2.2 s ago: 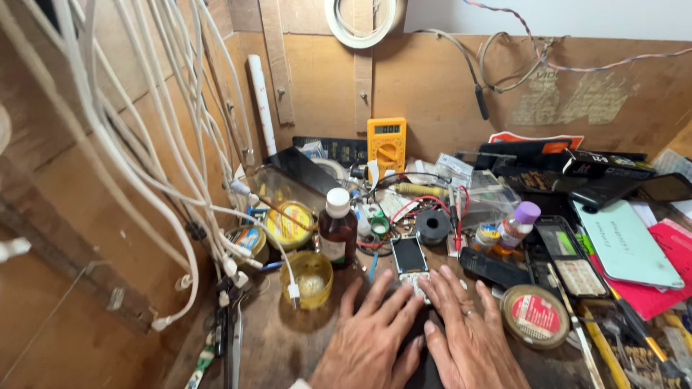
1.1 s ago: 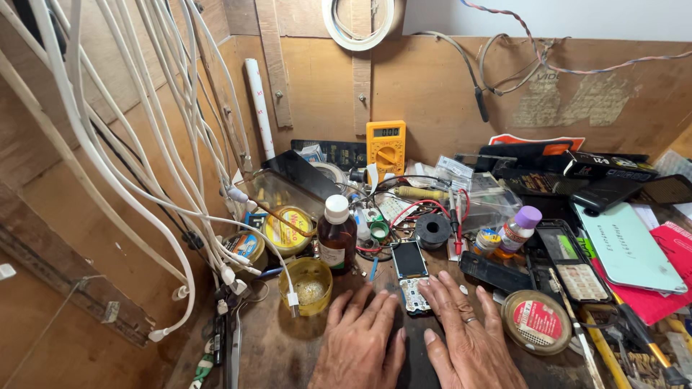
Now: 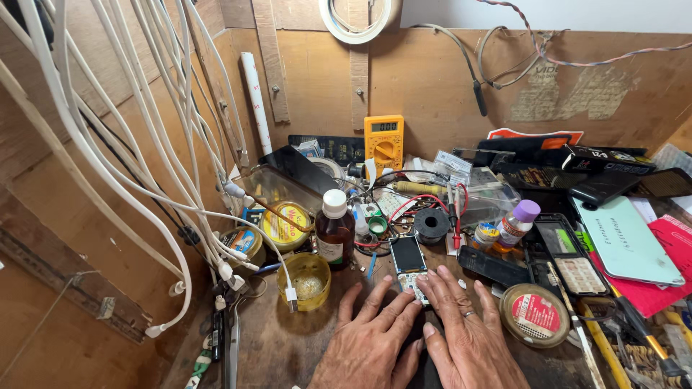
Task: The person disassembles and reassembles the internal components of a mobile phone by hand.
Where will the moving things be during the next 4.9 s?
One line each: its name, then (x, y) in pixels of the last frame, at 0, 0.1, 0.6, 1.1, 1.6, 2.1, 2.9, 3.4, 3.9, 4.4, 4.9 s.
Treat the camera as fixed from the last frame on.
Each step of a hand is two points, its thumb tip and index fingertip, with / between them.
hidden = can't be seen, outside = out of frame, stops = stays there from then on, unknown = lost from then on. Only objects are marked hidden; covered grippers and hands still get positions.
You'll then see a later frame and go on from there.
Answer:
right hand: (431, 327)/(434, 276) (429, 326)/(432, 275) (430, 327)/(431, 276) (429, 329)/(429, 278) (427, 330)/(428, 279) (448, 315)/(459, 262) (458, 311)/(452, 280) (457, 313)/(453, 281) (437, 321)/(443, 269) (425, 326)/(427, 277) (424, 328)/(425, 272)

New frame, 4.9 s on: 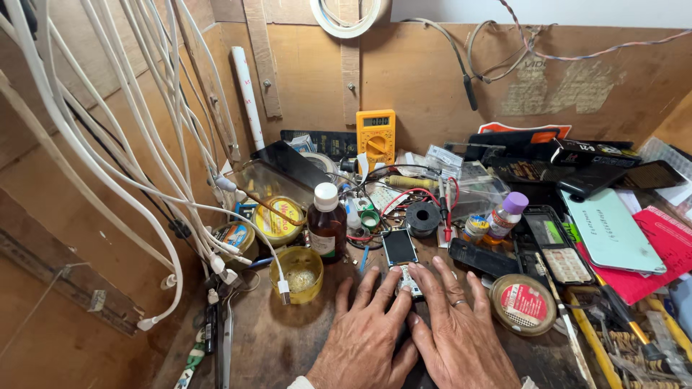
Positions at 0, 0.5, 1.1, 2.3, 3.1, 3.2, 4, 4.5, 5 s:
black phone housing frame: hidden hidden hidden hidden (542, 230) (553, 229) (494, 246) (448, 260) (387, 282)
phone front cover with keypad: (557, 246) (557, 246) (557, 246) (547, 233) (594, 244) (596, 242) (612, 253) stops
left hand: (414, 343)/(405, 285) (411, 339)/(402, 275) (412, 334)/(410, 279) (468, 360)/(435, 306) (530, 259)/(511, 249) (538, 250)/(522, 247) (464, 248)/(450, 252) (438, 276)/(427, 260) (373, 268)/(393, 246)
right hand: (415, 319)/(416, 264) (410, 319)/(422, 265) (410, 319)/(425, 263) (535, 254)/(573, 232) (578, 259)/(626, 237) (582, 256)/(628, 235) (518, 326)/(535, 307) (552, 323)/(560, 311) (530, 303)/(552, 285)

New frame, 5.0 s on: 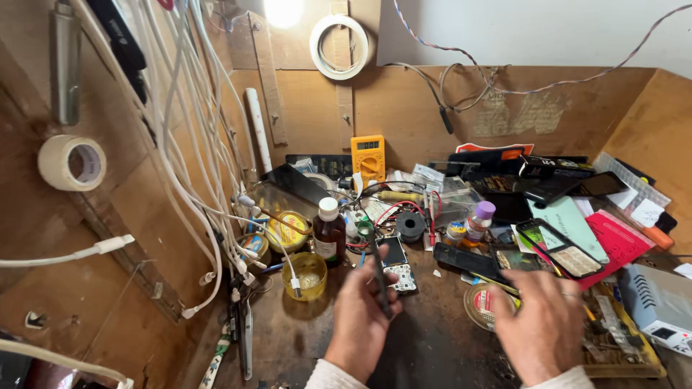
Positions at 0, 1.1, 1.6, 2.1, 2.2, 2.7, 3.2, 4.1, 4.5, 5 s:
phone circuit board with screen: (397, 265) (413, 266) (420, 279) (436, 274) (438, 272) (451, 267) (462, 269) (464, 271) (461, 279) (409, 275)
black phone housing frame: (379, 276) (370, 292) (392, 294) (384, 292) (385, 294) (407, 260) (402, 258) (397, 253) (394, 275) (395, 280)
white keypad dome sheet: (401, 278) (423, 279) hidden hidden hidden hidden hidden hidden hidden (422, 291)
left hand: (368, 264)/(384, 248) (341, 272)/(373, 272) (363, 274)/(380, 263) (354, 269)/(385, 268) (356, 264)/(388, 271) (432, 272)/(423, 255) (432, 257)/(420, 253) (422, 249)/(408, 245) (366, 249)/(398, 254) (375, 259)/(389, 243)
right hand: (492, 288)/(508, 272) (404, 274)/(425, 262) (425, 274)/(418, 285) (445, 265)/(434, 271) (448, 262)/(438, 267) (463, 256)/(454, 260) (475, 257)/(463, 257) (476, 260)/(466, 264) (471, 270)/(459, 274) (402, 287)/(422, 270)

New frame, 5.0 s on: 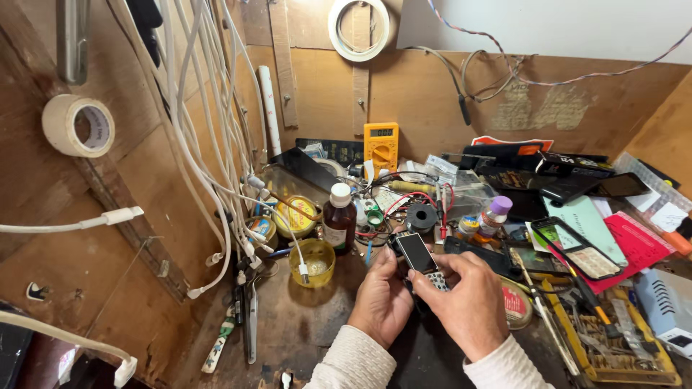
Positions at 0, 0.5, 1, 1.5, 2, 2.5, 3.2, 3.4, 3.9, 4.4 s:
phone circuit board with screen: (423, 266) (418, 266) (419, 268) (427, 281) (433, 286) (435, 289) (432, 284) (422, 273) (424, 269) (427, 276)
black phone housing frame: (407, 270) (403, 269) (404, 271) hidden hidden hidden hidden hidden (417, 274) (422, 281)
white keypad dome sheet: (436, 282) (430, 282) (431, 283) (434, 304) (438, 312) (440, 315) (440, 308) (428, 301) (440, 286) hidden
left hand: (387, 247)/(402, 232) (390, 248)/(403, 232) (388, 247)/(406, 235) (423, 262)/(422, 246) (437, 276)/(429, 242) (413, 256)/(429, 247) (394, 248)/(417, 240) (383, 243)/(406, 234) (399, 251)/(409, 232) (405, 251)/(410, 230)
right hand: (415, 277)/(436, 261) (407, 277)/(431, 260) (410, 279)/(433, 262) (439, 251)/(436, 250) (431, 252)/(429, 253) (427, 246)/(422, 254) (431, 244)/(442, 235) (416, 273)/(439, 250) (417, 275)/(426, 249) (421, 271)/(425, 248)

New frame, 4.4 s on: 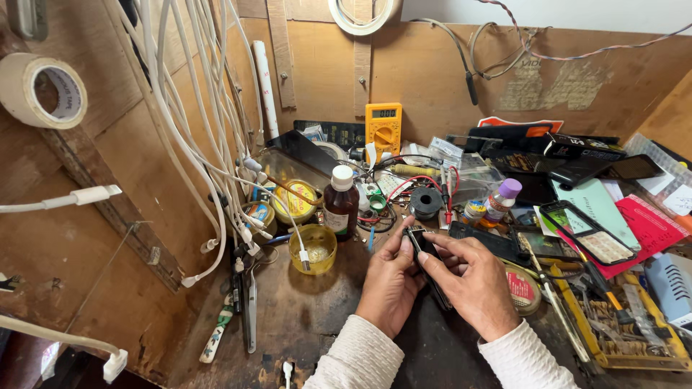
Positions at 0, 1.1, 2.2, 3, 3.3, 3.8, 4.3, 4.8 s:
phone circuit board with screen: (429, 265) (430, 266) (428, 262) (432, 263) (434, 263) (451, 261) (461, 254) (454, 268)
black phone housing frame: (424, 270) (424, 271) (423, 267) (428, 273) (429, 273) (423, 262) (391, 253) (403, 244)
white keypad dome sheet: hidden hidden hidden (446, 293) (447, 293) (448, 304) (448, 315) (448, 315)
left hand: (406, 238)/(411, 217) (407, 239)/(411, 218) (405, 237)/(409, 215) (408, 235)/(410, 215) (407, 234)/(409, 214) (398, 231)/(405, 214) (403, 222)/(407, 222) (430, 241)/(407, 211)
right hand: (423, 259)/(427, 236) (426, 259)/(424, 237) (424, 258)/(425, 236) (419, 266)/(426, 239) (422, 264)/(429, 238) (450, 242)/(439, 229) (474, 235)/(448, 239) (464, 250)/(442, 248)

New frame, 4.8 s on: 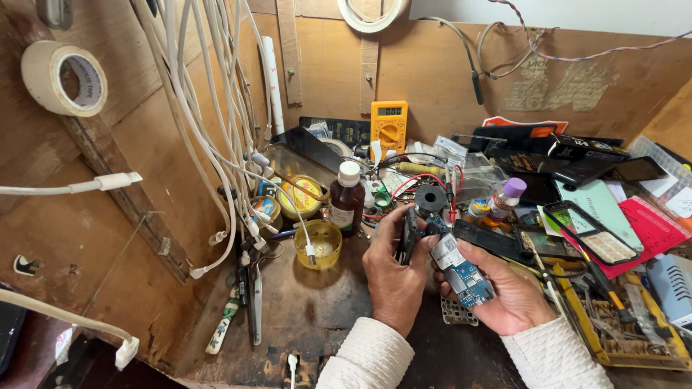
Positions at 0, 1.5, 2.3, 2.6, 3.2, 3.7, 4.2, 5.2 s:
phone circuit board with screen: (457, 265) (428, 252) (416, 247) (415, 255) (432, 261) (443, 246) (423, 233) (431, 263)
black phone housing frame: (408, 240) (417, 258) (408, 259) (414, 271) (425, 279) (440, 256) (420, 240) (429, 268)
left hand: (435, 237)/(413, 207) (386, 228)/(405, 215) (389, 228)/(403, 211) (414, 231)/(418, 223) (437, 250)/(410, 203) (448, 264)/(443, 231) (431, 250)/(427, 222) (396, 298)/(383, 266)
right hand: (467, 247)/(445, 245) (421, 256)/(428, 227) (406, 257)/(414, 228) (424, 249)/(419, 229) (426, 231)/(420, 225) (443, 207)/(436, 212) (454, 248)/(449, 246) (456, 272)/(454, 281)

